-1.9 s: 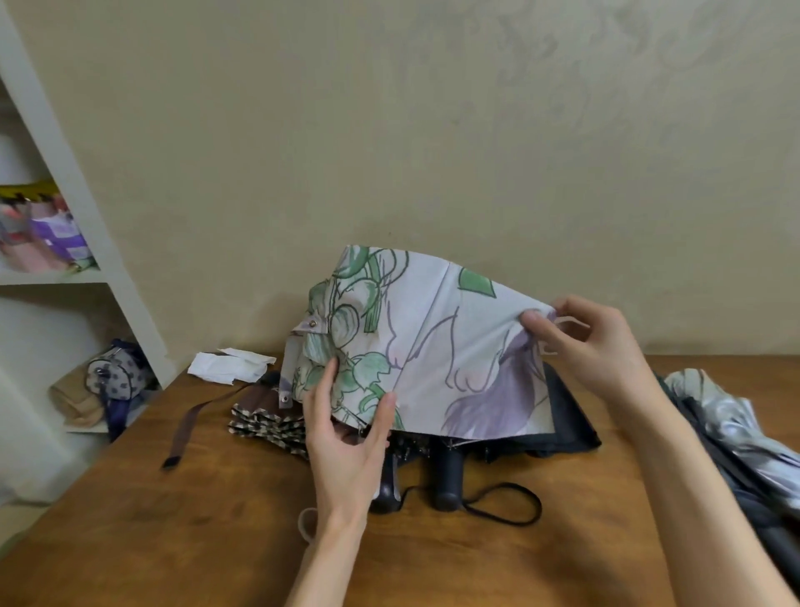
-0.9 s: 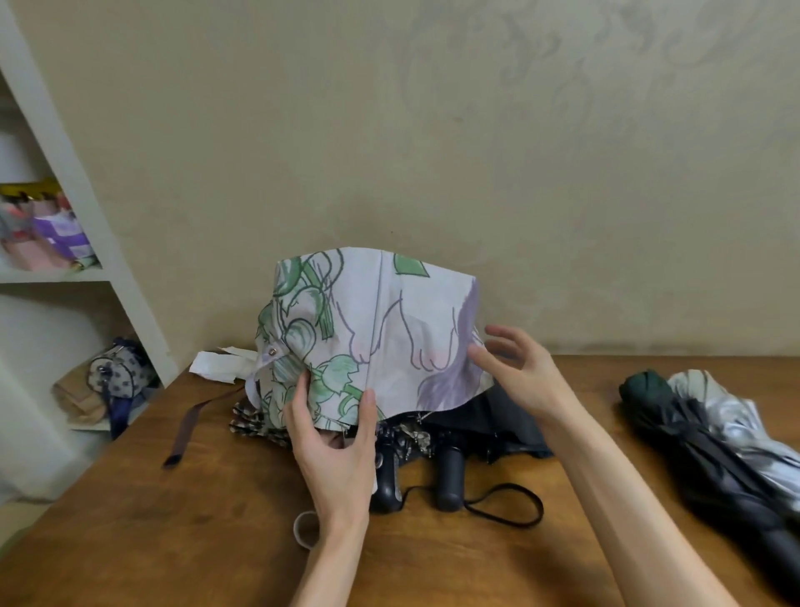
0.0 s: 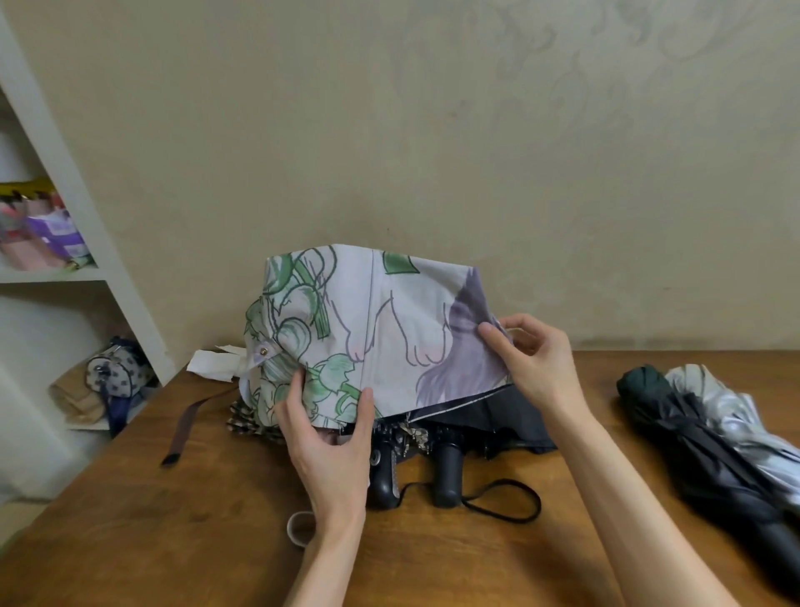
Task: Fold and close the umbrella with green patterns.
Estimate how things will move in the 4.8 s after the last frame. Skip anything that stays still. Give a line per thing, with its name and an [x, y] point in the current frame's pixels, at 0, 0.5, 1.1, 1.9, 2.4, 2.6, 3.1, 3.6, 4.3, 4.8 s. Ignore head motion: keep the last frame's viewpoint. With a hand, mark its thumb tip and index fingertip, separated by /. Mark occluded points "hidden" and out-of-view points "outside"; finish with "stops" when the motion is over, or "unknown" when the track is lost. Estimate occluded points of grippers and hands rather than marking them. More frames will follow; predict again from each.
white folding umbrella with green floral patterns: [365, 335] [373, 333] [379, 332] [387, 333] [401, 334] [403, 334] [398, 333] [378, 331] [367, 333] [348, 332]
left hand: [368, 393]/[302, 365] [375, 393]/[312, 364] [381, 393]/[318, 364] [382, 395]/[318, 363] [396, 405]/[333, 363] [398, 405]/[333, 361] [395, 403]/[327, 359] [378, 395]/[304, 358] [416, 420]/[322, 364] [402, 400]/[331, 363]
right hand: [482, 327]/[486, 336] [506, 316]/[495, 310] [497, 323]/[493, 323] [507, 296]/[492, 311] [523, 281]/[514, 303] [521, 288]/[519, 296] [515, 296]/[507, 304] [495, 331]/[483, 323] [434, 312]/[437, 333] [324, 304]/[319, 331]

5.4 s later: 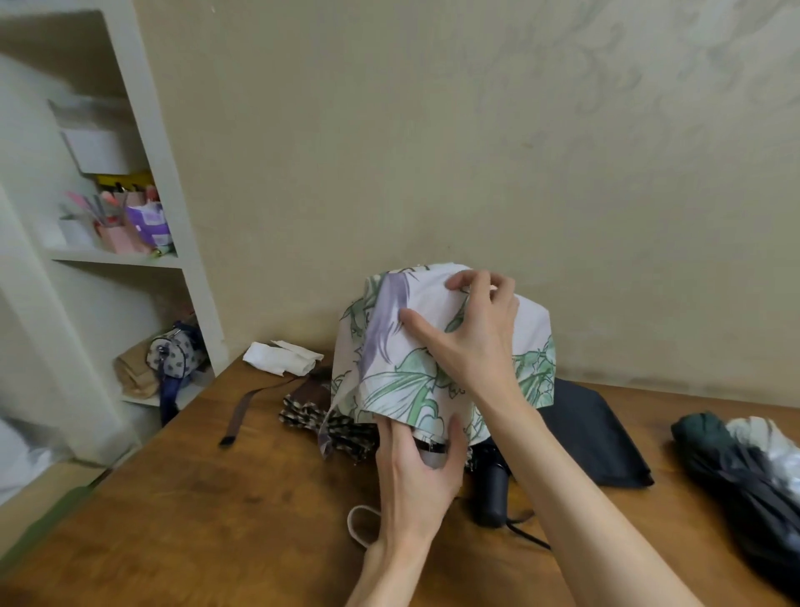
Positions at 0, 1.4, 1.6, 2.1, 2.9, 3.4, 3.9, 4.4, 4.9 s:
white folding umbrella with green floral patterns: [419, 350] [461, 348] [468, 356] [481, 361] [462, 357] [447, 356] [465, 364] [455, 363] [463, 367]
left hand: [458, 419]/[412, 377] [472, 434]/[425, 367] [485, 438]/[432, 368] [498, 433]/[449, 371] [445, 399]/[395, 372] [391, 392]/[367, 371] [408, 398]/[383, 375] [407, 397]/[372, 369] [407, 394]/[376, 373]
right hand: [404, 315]/[451, 287] [474, 298]/[526, 280] [488, 290]/[505, 287] [512, 287]/[524, 301] [554, 346]/[569, 359] [565, 349]/[571, 329] [576, 350]/[566, 348] [551, 378]/[552, 371] [582, 354]/[591, 365]

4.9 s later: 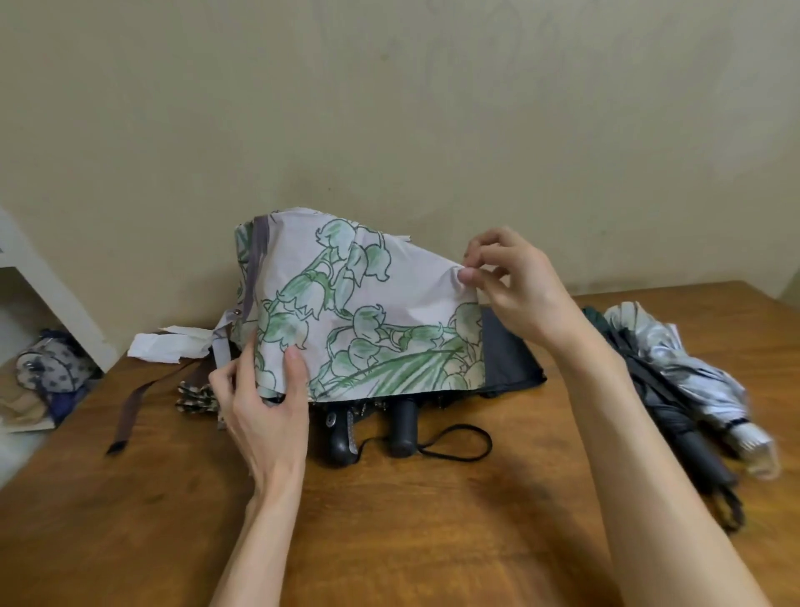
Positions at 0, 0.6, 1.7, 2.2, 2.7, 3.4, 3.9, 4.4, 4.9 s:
right hand: [463, 274]/[468, 282] [463, 283]/[472, 287] [454, 288]/[456, 274] [458, 278]/[455, 272] [469, 311]/[481, 315] [444, 273]/[454, 260] [448, 252]/[433, 275] [436, 271]/[428, 248] [469, 257]/[463, 260]

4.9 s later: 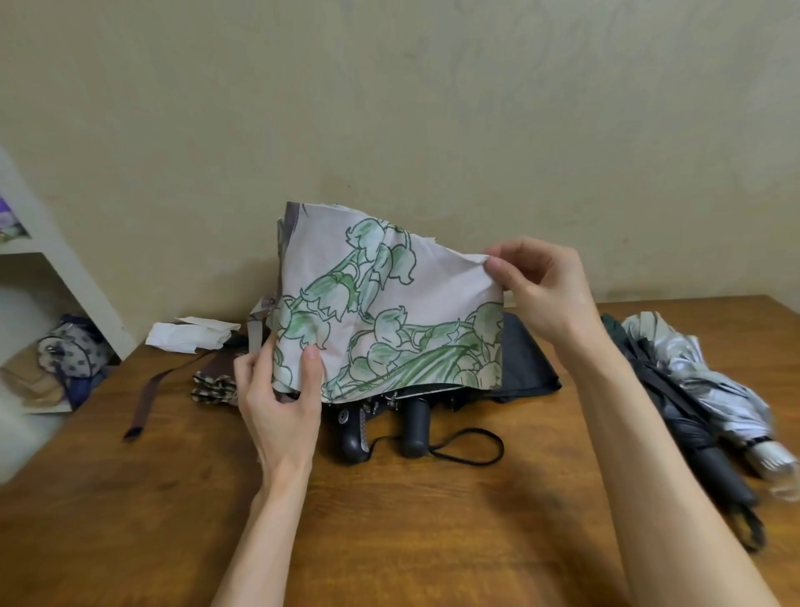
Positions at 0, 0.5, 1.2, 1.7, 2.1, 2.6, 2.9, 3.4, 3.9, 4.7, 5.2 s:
white folding umbrella with green floral patterns: [375, 307] [373, 307] [370, 306] [364, 304] [362, 298] [326, 301] [308, 296] [322, 299] [355, 298] [340, 294] [329, 301]
left hand: [307, 349]/[290, 334] [312, 346]/[289, 331] [310, 347]/[291, 333] [306, 346]/[291, 335] [312, 346]/[282, 328] [310, 370]/[296, 321] [293, 368]/[269, 326] [313, 354]/[292, 319] [346, 354]/[322, 353] [370, 349]/[310, 314] [292, 339]/[253, 318]
right hand: [489, 261]/[483, 264] [481, 264]/[472, 272] [480, 245]/[481, 289] [481, 255]/[480, 273] [462, 270]/[455, 284] [351, 247]/[339, 262] [335, 294]/[324, 257] [329, 256]/[389, 206] [357, 249]/[413, 227] [345, 252]/[360, 230] [426, 283]/[428, 270]

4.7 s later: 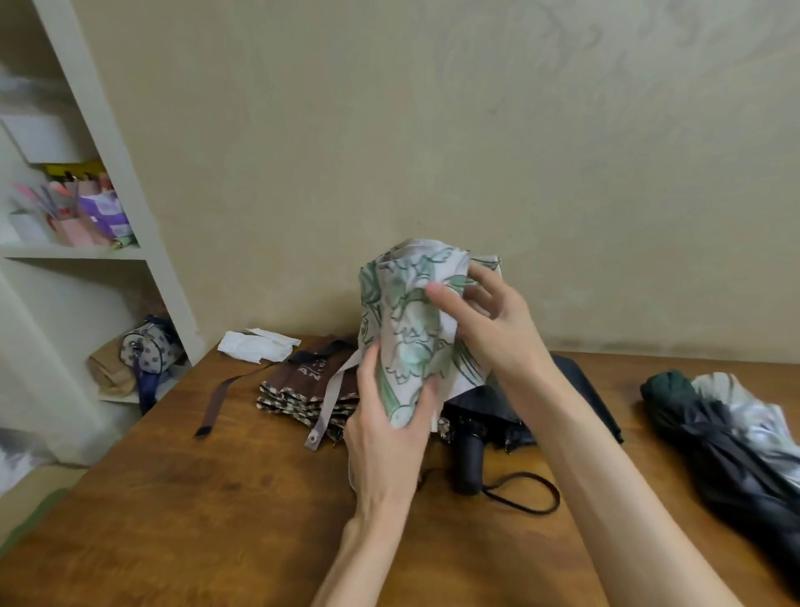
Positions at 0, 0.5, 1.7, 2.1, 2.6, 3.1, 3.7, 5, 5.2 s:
white folding umbrella with green floral patterns: [415, 325] [401, 330] [425, 350] [424, 352] [430, 358] [431, 353] stops
left hand: [438, 381]/[383, 340] [366, 363]/[330, 339] [381, 381]/[345, 342] [384, 382]/[348, 344] [392, 387]/[353, 346] [392, 383]/[354, 343] [388, 380]/[350, 343] stops
right hand: [427, 288]/[440, 268] [494, 322]/[497, 309] [531, 317]/[521, 314] [529, 335]/[516, 322] [537, 351]/[537, 353] [540, 328]/[545, 316] [538, 317]/[540, 324] [542, 311]/[540, 316] [538, 320]/[538, 318]

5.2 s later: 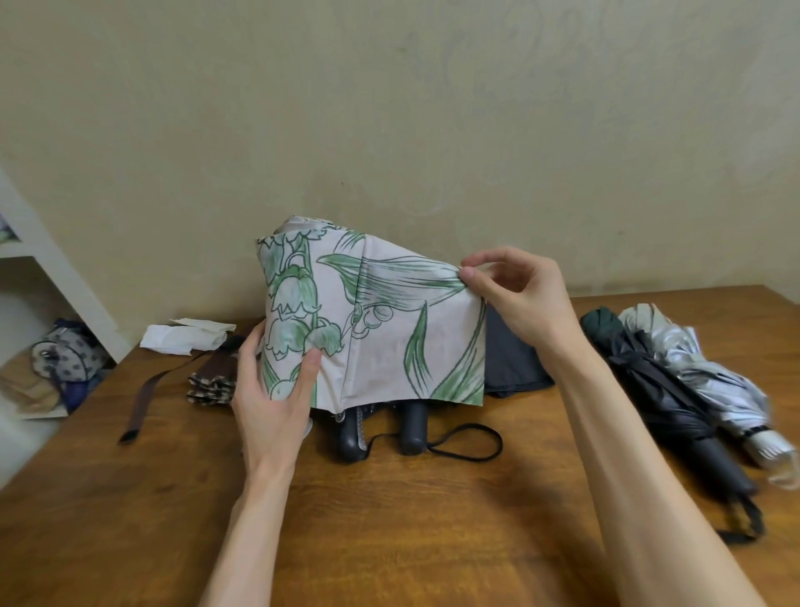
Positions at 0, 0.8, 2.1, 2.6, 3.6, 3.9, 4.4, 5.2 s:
white folding umbrella with green floral patterns: [356, 315] [359, 322] [346, 315] [329, 311] [356, 314] [359, 314] [336, 307] [352, 310]
left hand: [313, 350]/[270, 318] [319, 358]/[277, 322] [312, 347]/[286, 307] [299, 360]/[341, 379] [327, 353]/[304, 325] [350, 357]/[334, 310] [312, 344]/[288, 322] [308, 353]/[292, 326]
right hand: [465, 272]/[466, 270] [469, 307]/[465, 296] [413, 264]/[421, 269] [343, 243]/[324, 252] [352, 235]/[402, 225] [370, 245]/[399, 229] [417, 271]/[423, 248] [439, 302]/[437, 305]

